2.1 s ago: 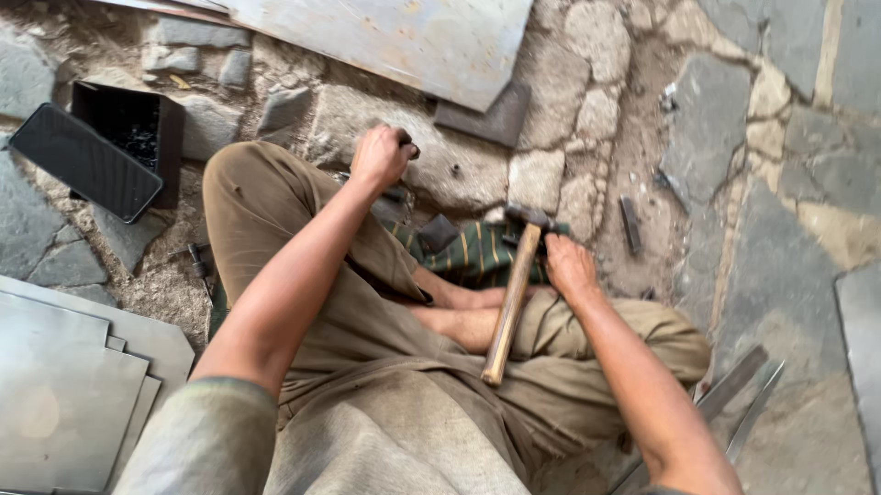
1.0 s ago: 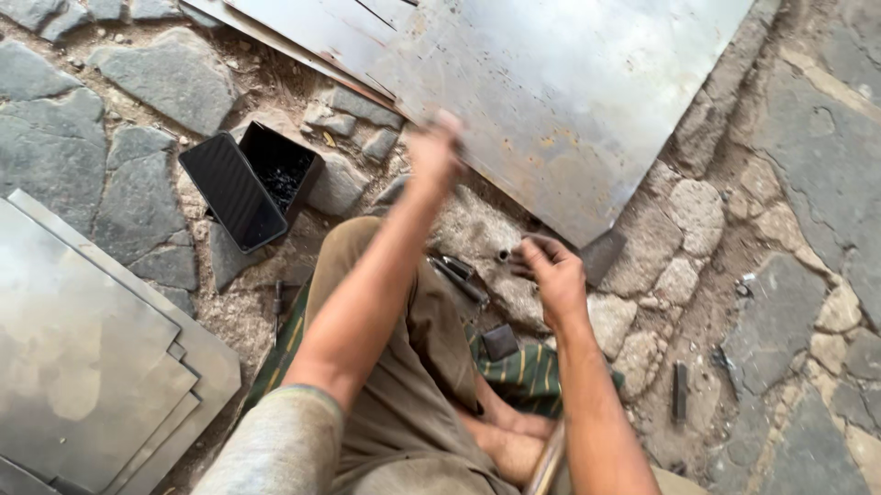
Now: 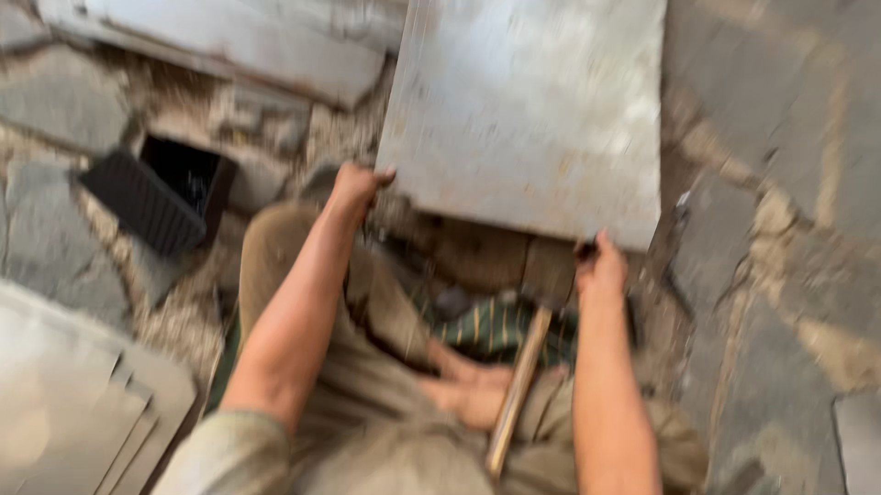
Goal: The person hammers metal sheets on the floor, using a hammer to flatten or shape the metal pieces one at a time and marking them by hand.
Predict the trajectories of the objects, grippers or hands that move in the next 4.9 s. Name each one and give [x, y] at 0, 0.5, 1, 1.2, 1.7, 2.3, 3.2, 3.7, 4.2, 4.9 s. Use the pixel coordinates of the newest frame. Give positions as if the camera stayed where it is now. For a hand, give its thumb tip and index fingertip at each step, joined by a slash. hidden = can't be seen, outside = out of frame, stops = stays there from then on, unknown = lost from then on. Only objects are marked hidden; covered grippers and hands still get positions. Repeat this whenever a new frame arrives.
large rust-spotted metal sheet: [530, 96] [517, 129] [519, 126] [525, 126] [516, 122] [516, 122] [516, 122] [557, 107] [559, 101] [462, 134]
wooden-handled ball-peen hammer: [522, 378] [522, 378] [522, 378] [522, 378] [533, 328] [505, 271] [518, 255] [560, 244] [524, 232] [527, 345]
short steel punch: hidden hidden hidden [359, 161] [432, 166] [455, 175] [405, 131] [438, 157] [440, 141] [293, 117]
left hand: [392, 174]/[374, 191] [395, 176]/[376, 178] [395, 175]/[383, 183] [370, 174]/[366, 174] [436, 153]/[427, 146] [459, 185]/[453, 178] [424, 139]/[422, 144] [454, 171]/[432, 167] [457, 163]/[437, 158] [316, 135]/[289, 129]
right hand: [601, 233]/[596, 234] [582, 222]/[576, 227] [582, 222]/[575, 228] [588, 221]/[582, 228] [523, 325]/[524, 318] [513, 302]/[516, 301] [557, 299]/[541, 312] [577, 300]/[556, 304] [530, 268]/[523, 285] [540, 329]/[514, 350]

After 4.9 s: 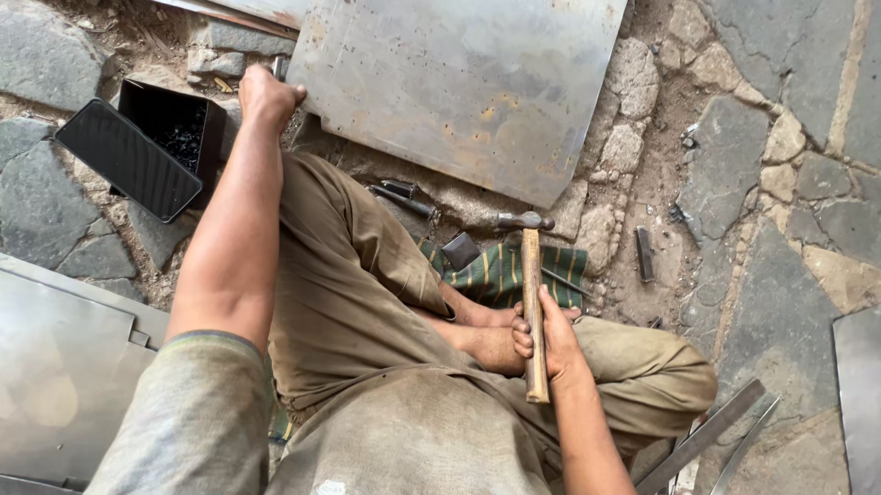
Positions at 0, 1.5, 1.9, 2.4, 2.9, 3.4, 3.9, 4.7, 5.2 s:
large rust-spotted metal sheet: [461, 80] [448, 68] [452, 71] [452, 71] [452, 71] [448, 62] [475, 67] [413, 59] [412, 56]
wooden-handled ball-peen hammer: [533, 300] [552, 314] [544, 300] [562, 252] [512, 222] [538, 244] [649, 265] [569, 277] [570, 288]
short steel punch: [278, 69] [370, 129] [416, 132] [439, 135] [449, 141] [359, 138] [403, 139] [330, 109] [329, 99]
left hand: [304, 88]/[276, 83] [392, 133]/[388, 146] [414, 125]/[408, 123] [444, 143]/[442, 135] [453, 150]/[449, 146] [392, 141]/[386, 151] [429, 141]/[413, 152] [358, 109]/[346, 114] [355, 110]/[349, 117]
right hand: [545, 287]/[519, 308] [565, 309]/[538, 324] [558, 300]/[531, 315] [574, 283]/[545, 287] [512, 239]/[510, 252] [543, 266]/[525, 278] [550, 253]/[545, 224] [584, 281]/[553, 294] [582, 291]/[552, 306]

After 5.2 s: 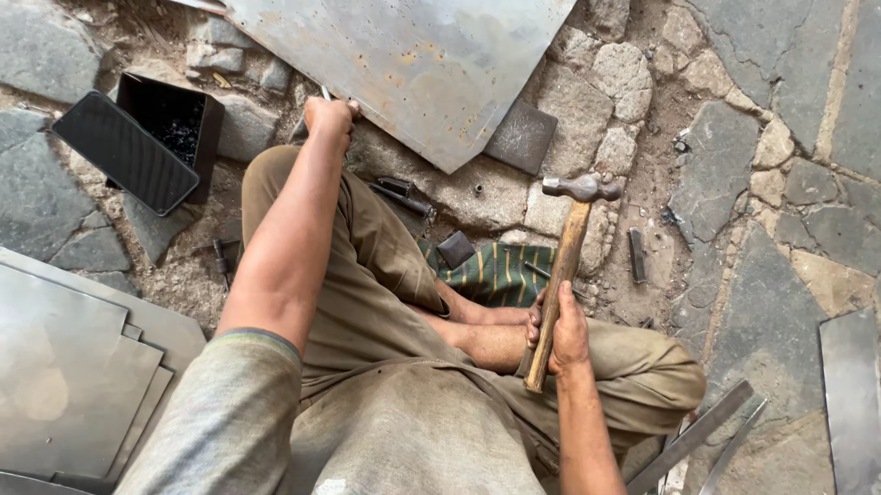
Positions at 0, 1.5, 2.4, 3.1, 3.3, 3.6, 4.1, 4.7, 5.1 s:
large rust-spotted metal sheet: [410, 55] [415, 58] [438, 43] outside [432, 10] [533, 92] [591, 127] [583, 135] [588, 137]
wooden-handled ball-peen hammer: [560, 279] [524, 219] [534, 232] [529, 331] stops
short steel punch: [328, 95] [379, 139] [423, 123] [274, 186] [252, 147] [292, 125] [344, 96] [350, 101] [352, 101]
left hand: [353, 107]/[347, 113] [400, 131]/[390, 132] [450, 127]/[438, 134] [307, 170]/[297, 182] [287, 148]/[285, 143] [329, 79]/[324, 88] [364, 111]/[342, 112] [371, 119]/[351, 115] [371, 121]/[348, 116]
right hand: [570, 285]/[542, 300] [542, 269]/[529, 280] [550, 272]/[536, 296] [525, 112]/[508, 115] [539, 110]/[534, 111] [515, 200]/[516, 201] stops

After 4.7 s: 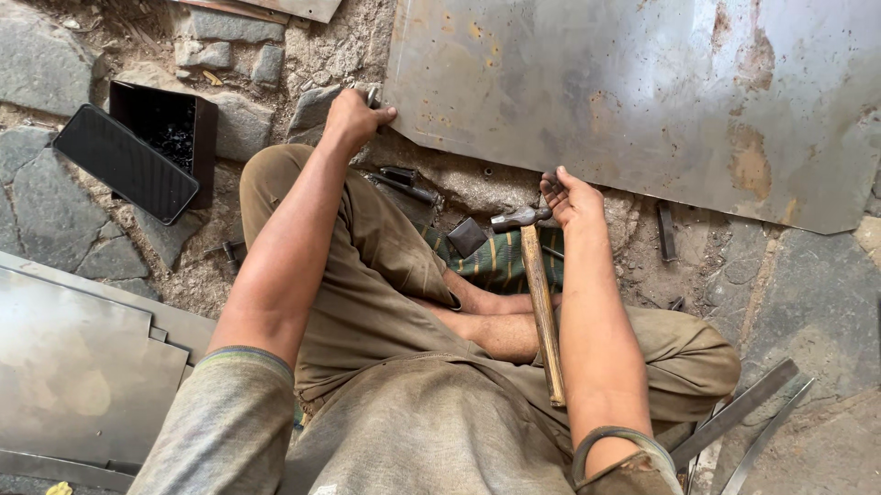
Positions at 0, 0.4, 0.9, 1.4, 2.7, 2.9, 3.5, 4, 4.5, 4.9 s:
large rust-spotted metal sheet: [633, 89] [639, 91] [628, 70] [628, 70] [681, 52] [683, 48] [572, 91] [584, 96] [562, 94] [562, 94]
wooden-handled ball-peen hammer: [541, 302] [541, 302] [549, 297] [814, 344] [731, 287] [566, 204] [561, 286] [557, 284] [585, 265] [720, 231]
short steel punch: [372, 98] [374, 98] [432, 115] [472, 129] [436, 89] [441, 82] [251, 65] [237, 71] [439, 121] [468, 134]
left hand: [394, 113]/[375, 112] [395, 115]/[373, 113] [436, 101]/[427, 102] [476, 136]/[468, 130] [458, 100]/[444, 93] [460, 93]/[447, 91] [289, 68]/[285, 67] [268, 78]/[262, 78] [447, 110]/[432, 107] [472, 145]/[464, 134]
right hand: [561, 167]/[559, 169] [561, 167]/[558, 170] [531, 296]/[527, 297] [804, 390]/[730, 282] [627, 265]/[616, 209] [562, 216]/[555, 234] [573, 279]/[550, 306] [572, 282]/[548, 305] [594, 287]/[563, 304] [668, 310]/[622, 298]

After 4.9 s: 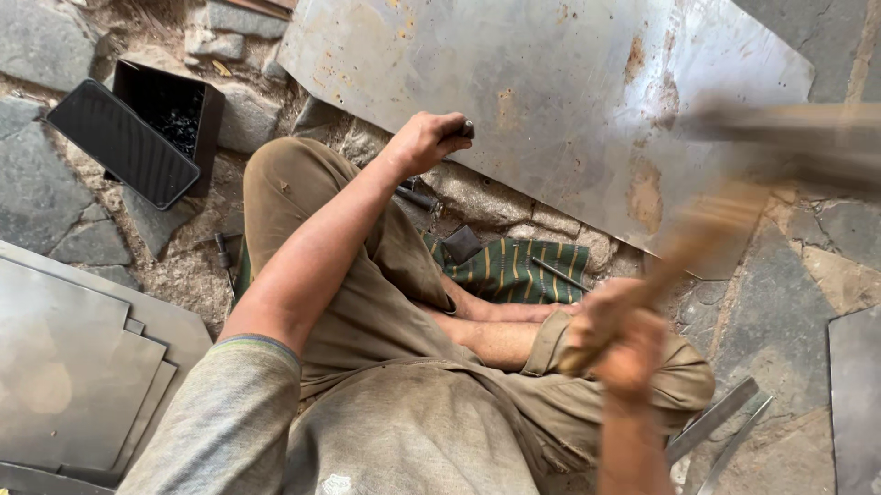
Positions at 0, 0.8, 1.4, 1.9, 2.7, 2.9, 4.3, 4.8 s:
large rust-spotted metal sheet: [551, 103] [541, 85] [578, 86] [581, 74] [486, 60] [469, 72] [487, 83] [496, 87]
wooden-handled ball-peen hammer: [695, 241] [596, 229] [765, 301] [508, 305] [507, 288] stops
short steel punch: [465, 131] [373, 122] [412, 102] [412, 97] [260, 91] [235, 50] [256, 29] [273, 41]
left hand: [469, 142]/[461, 130] [399, 115]/[396, 115] [437, 102]/[430, 109] [439, 89]/[431, 99] [262, 41]/[264, 55] [262, 42]/[256, 48] [278, 28]/[283, 35] [296, 46]/[303, 56]
right hand: [653, 307]/[610, 296] [591, 263]/[565, 272] [659, 289]/[633, 234] [514, 303]/[496, 326] [563, 201]/[558, 198] [553, 195]/[548, 197] [548, 197]/[542, 200] [564, 197]/[558, 201]

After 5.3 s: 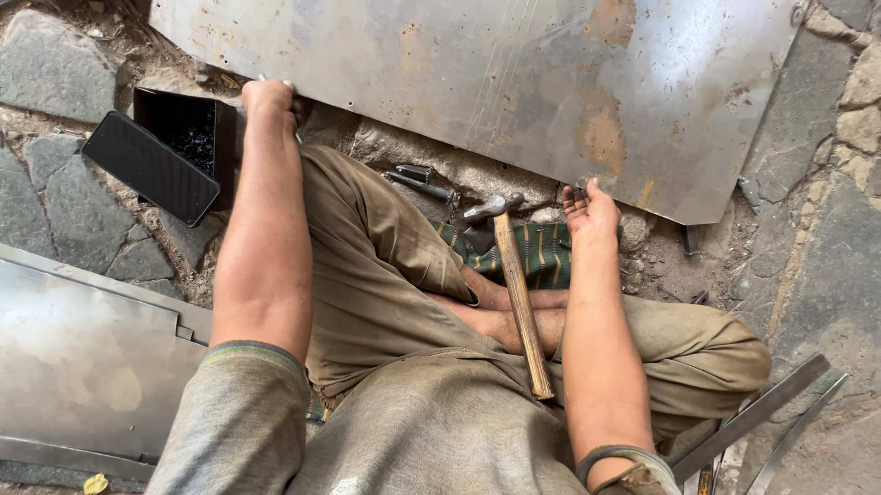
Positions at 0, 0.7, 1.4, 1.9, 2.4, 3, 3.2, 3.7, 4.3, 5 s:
large rust-spotted metal sheet: [489, 71] [476, 78] [476, 78] [470, 57] [513, 20] [513, 14] [502, 22] [455, 51] [452, 52] [461, 62]
wooden-handled ball-peen hammer: [519, 293] [528, 305] [684, 313] [560, 249] [850, 364] [534, 320] [543, 323] [543, 323] [543, 323] [537, 331]
short steel punch: [266, 83] [443, 115] [474, 129] [390, 146] [437, 111] [427, 104] [386, 77] [290, 96] [345, 90] [411, 137]
left hand: [277, 85]/[286, 88] [451, 104]/[434, 101] [472, 141]/[472, 131] [414, 139]/[408, 145] [462, 108]/[455, 116] [448, 84]/[447, 92] [411, 72]/[410, 82] [297, 70]/[294, 75] [328, 79]/[338, 74] [427, 141]/[422, 135]
right hand: [596, 182]/[589, 183] [520, 289]/[524, 292] [531, 251]/[546, 223] [569, 269]/[562, 277] [756, 340]/[738, 273] [551, 294]/[542, 316] [724, 233]/[672, 235] [593, 198]/[583, 198] [588, 193]/[568, 201] [537, 313]/[523, 308]

